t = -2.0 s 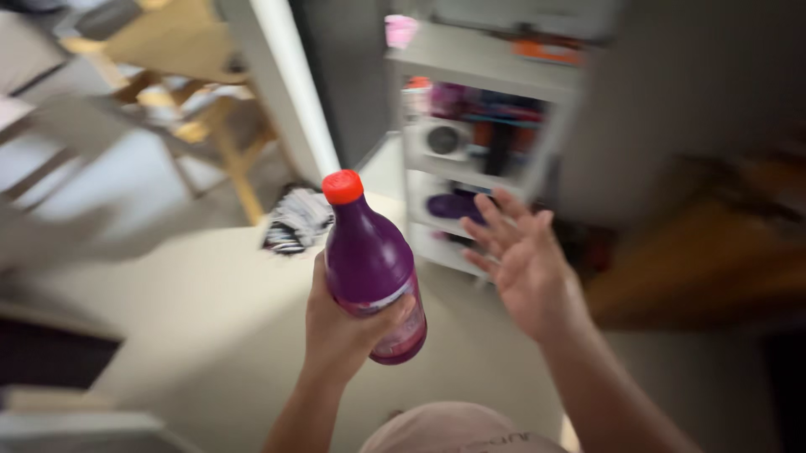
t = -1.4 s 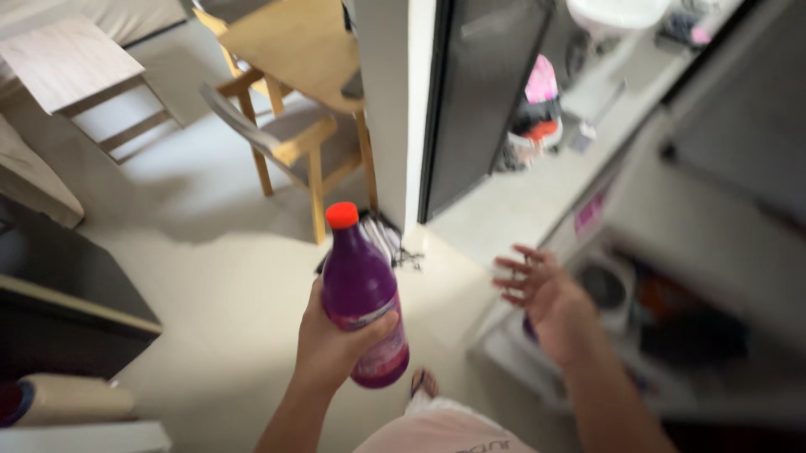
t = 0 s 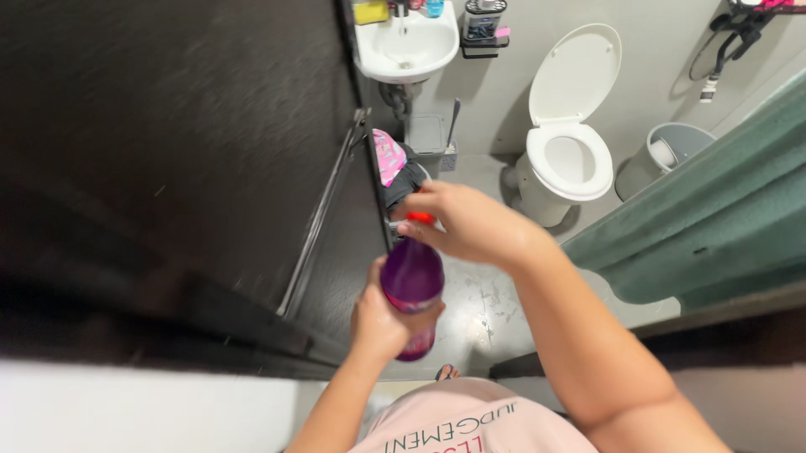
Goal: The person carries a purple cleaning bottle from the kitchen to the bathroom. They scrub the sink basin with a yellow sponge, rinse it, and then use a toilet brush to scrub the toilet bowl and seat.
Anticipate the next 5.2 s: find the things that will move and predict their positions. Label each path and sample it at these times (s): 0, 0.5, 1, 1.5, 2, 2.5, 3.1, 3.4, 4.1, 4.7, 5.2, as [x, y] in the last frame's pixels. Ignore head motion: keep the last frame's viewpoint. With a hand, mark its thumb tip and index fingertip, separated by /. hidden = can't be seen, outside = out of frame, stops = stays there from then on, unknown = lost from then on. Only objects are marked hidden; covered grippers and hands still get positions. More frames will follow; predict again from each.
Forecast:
purple cleaning bottle: [412, 283] [470, 136] [480, 79] [434, 48] [394, 34] [393, 33] [365, 33] [390, 27] [385, 19] [376, 30] [377, 14]
red-orange bottle cap: [421, 216] [494, 80] [502, 27] outside outside outside outside outside outside [356, 13] outside
yellow sponge: [370, 13] [370, 13] [370, 13] [370, 13] [370, 13] [370, 13] [370, 13] [370, 13] [370, 13] [375, 9] outside
left hand: [442, 307]/[395, 262] [486, 154]/[457, 120] [490, 89]/[472, 71] [448, 50]/[426, 40] [407, 33]/[380, 31] [403, 36]/[397, 20] [382, 42]/[361, 17] [405, 35]/[375, 17] [403, 22]/[370, 14] [392, 27]/[358, 27] [393, 11]/[359, 10]
right hand: [405, 232]/[400, 217] [474, 83]/[495, 90] [501, 34]/[495, 31] outside outside outside outside outside [378, 5]/[374, 5] [385, 1]/[385, 0] outside

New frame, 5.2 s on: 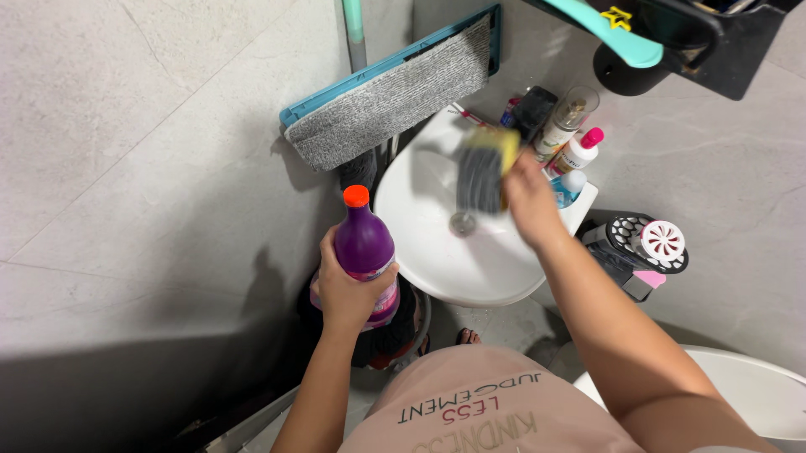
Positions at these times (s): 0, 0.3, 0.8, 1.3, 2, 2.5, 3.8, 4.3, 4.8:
purple cleaning bottle: [365, 258] [348, 270] [336, 283] [351, 283] [379, 248] [361, 273] [362, 261] [382, 247] [379, 249]
red-orange bottle cap: [356, 196] [335, 216] [316, 234] [334, 236] [371, 190] [344, 220] [346, 216] [369, 199] [369, 203]
yellow sponge: [487, 167] [473, 202] [415, 187] [429, 237] [438, 206] [438, 206] [407, 192] [516, 228] [417, 169]
left hand: [398, 268]/[343, 226] [380, 282]/[321, 245] [369, 288]/[307, 261] [383, 291]/[323, 258] [413, 264]/[356, 218] [395, 285]/[334, 246] [393, 273]/[335, 235] [413, 262]/[359, 217] [410, 266]/[356, 220]
right hand: [508, 182]/[501, 164] [480, 198]/[477, 198] [419, 201]/[411, 190] [425, 247]/[429, 246] [531, 119]/[521, 115] [461, 202]/[456, 210] [404, 216]/[411, 192] [524, 259]/[525, 243] [416, 201]/[419, 170]

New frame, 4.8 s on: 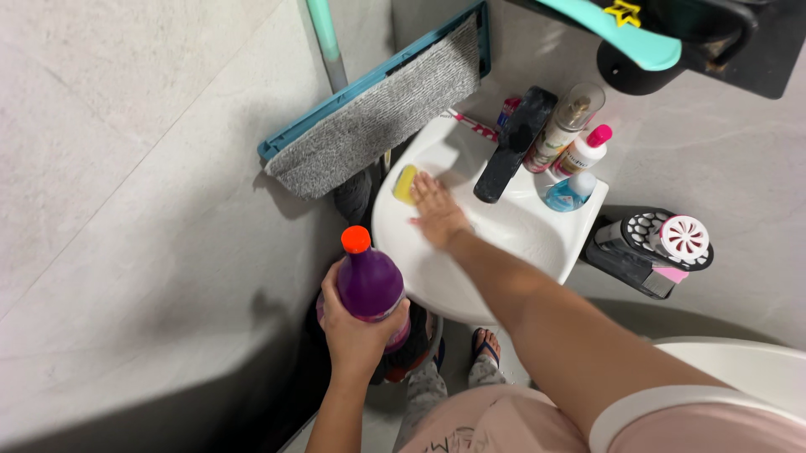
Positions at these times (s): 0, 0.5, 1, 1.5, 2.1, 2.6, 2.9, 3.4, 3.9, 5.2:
purple cleaning bottle: [371, 289] [380, 277] [432, 168] [390, 223] [363, 259] [364, 256] [359, 264] [369, 251] [445, 145] [467, 114]
red-orange bottle cap: [356, 239] [364, 223] [444, 130] [376, 184] [337, 214] [339, 212] [333, 222] [347, 206] [448, 102] [460, 65]
yellow sponge: [409, 185] [466, 187] [452, 231] [457, 181] [440, 143] [443, 143] [435, 187] [479, 269] [497, 286] [543, 241]
left hand: [407, 304]/[344, 260] [416, 293]/[350, 244] [461, 192]/[415, 132] [428, 242]/[361, 193] [400, 264]/[330, 223] [401, 263]/[334, 221] [394, 271]/[328, 230] [408, 260]/[337, 218] [474, 173]/[423, 113] [487, 153]/[447, 92]
right hand: [412, 217]/[412, 184] [486, 221]/[475, 188] [457, 264]/[451, 247] [462, 211]/[465, 200] [420, 182]/[426, 139] [426, 184]/[434, 140] [451, 216]/[428, 189] [486, 281]/[474, 272] [493, 309]/[481, 290] [532, 279]/[526, 250]

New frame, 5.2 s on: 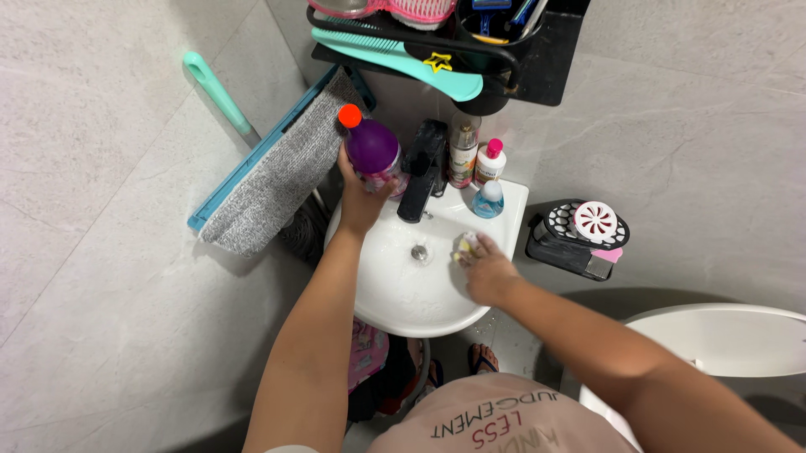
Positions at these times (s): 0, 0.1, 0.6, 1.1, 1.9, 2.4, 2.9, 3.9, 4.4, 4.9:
yellow sponge: [466, 248] [447, 271] [453, 289] [492, 292] [529, 240] [483, 204] [461, 212] [427, 238] [422, 243] [473, 183]
white bottle with pink cap: [490, 162] [490, 162] [490, 162] [490, 162] [460, 214] [396, 270] [370, 276] [351, 267] [350, 249] [368, 258]
small blue bottle with white cap: [487, 200] [487, 200] [487, 200] [494, 202] [489, 243] [426, 303] [404, 307] [388, 296] [387, 275] [400, 285]
tall clear floral spray bottle: [463, 151] [463, 151] [463, 151] [463, 151] [463, 151] [463, 151] [463, 151] [424, 176] [401, 170] [401, 170]
left hand: [399, 181]/[350, 137] [399, 180]/[347, 139] [434, 247]/[423, 238] [515, 211]/[492, 182] [503, 250]/[498, 213] [439, 305]/[431, 269] [423, 302]/[408, 272] [407, 299]/[396, 287] [406, 284]/[387, 261] [420, 292]/[405, 272]
right hand: [470, 284]/[463, 259] [446, 300]/[440, 277] [457, 311]/[454, 296] [514, 291]/[501, 288] [550, 251]/[540, 242] [484, 229]/[477, 209] [470, 214]/[480, 199] [413, 217]/[423, 179] [412, 230]/[437, 189] [469, 201]/[469, 178]

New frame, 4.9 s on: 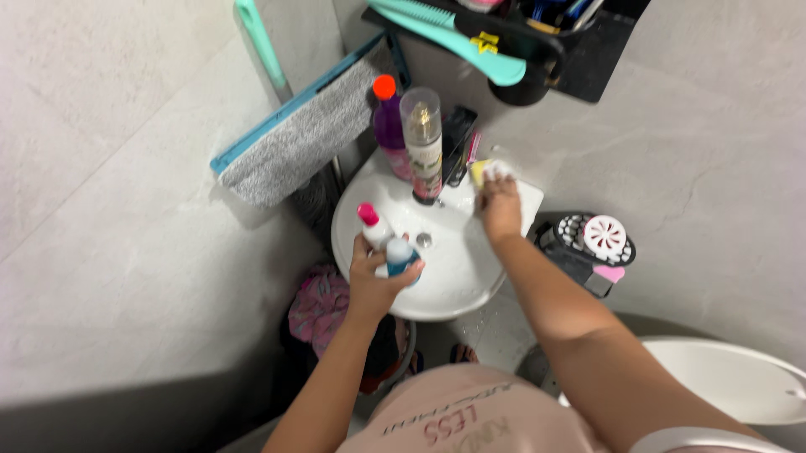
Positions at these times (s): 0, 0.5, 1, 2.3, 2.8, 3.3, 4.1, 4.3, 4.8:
yellow sponge: [489, 175] [470, 189] [397, 188] [383, 271] [405, 265] [469, 181] [422, 221] [402, 220] [415, 227]
white bottle with pink cap: [375, 226] [368, 225] [345, 227] [288, 287] [311, 267] [359, 220] [347, 213] [338, 228] [343, 227]
small blue bottle with white cap: [402, 258] [397, 258] [373, 256] [321, 312] [342, 292] [387, 249] [379, 234] [369, 249] [374, 249]
left hand: [421, 265]/[410, 244] [416, 262]/[404, 243] [394, 264]/[381, 241] [342, 311]/[326, 291] [361, 298]/[347, 275] [405, 257]/[390, 240] [399, 236]/[382, 230] [388, 254]/[371, 241] [392, 255]/[378, 245]
right hand: [481, 192]/[486, 169] [468, 216]/[468, 204] [430, 219]/[418, 215] [378, 279]/[378, 268] [415, 286]/[412, 274] [483, 190]/[461, 158] [422, 223]/[426, 214] [405, 208]/[413, 204] [407, 206]/[408, 202]

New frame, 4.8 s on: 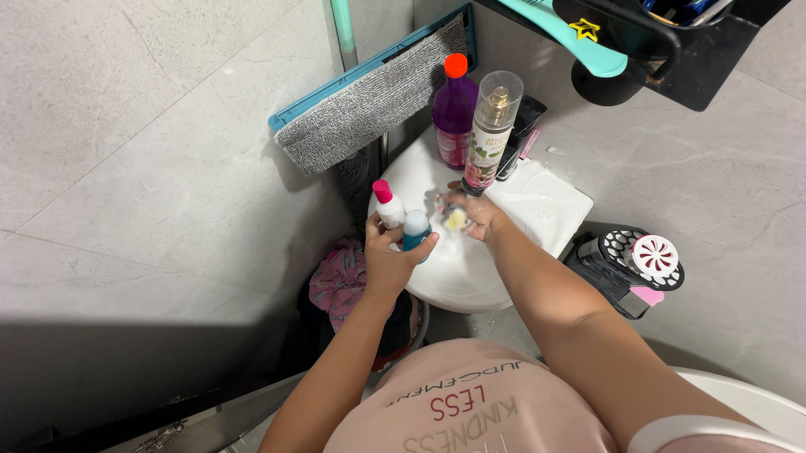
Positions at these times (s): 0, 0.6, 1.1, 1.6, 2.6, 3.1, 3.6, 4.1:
yellow sponge: [453, 216] [456, 208] [448, 205] [448, 207] [452, 218] [448, 210] [459, 207] [467, 252]
right hand: [449, 195]/[449, 191] [460, 186]/[454, 192] [452, 195]/[454, 193] [449, 193]/[451, 190] [449, 197]/[455, 207] [446, 194]/[446, 193] [457, 197]/[454, 203] [461, 267]/[465, 240]

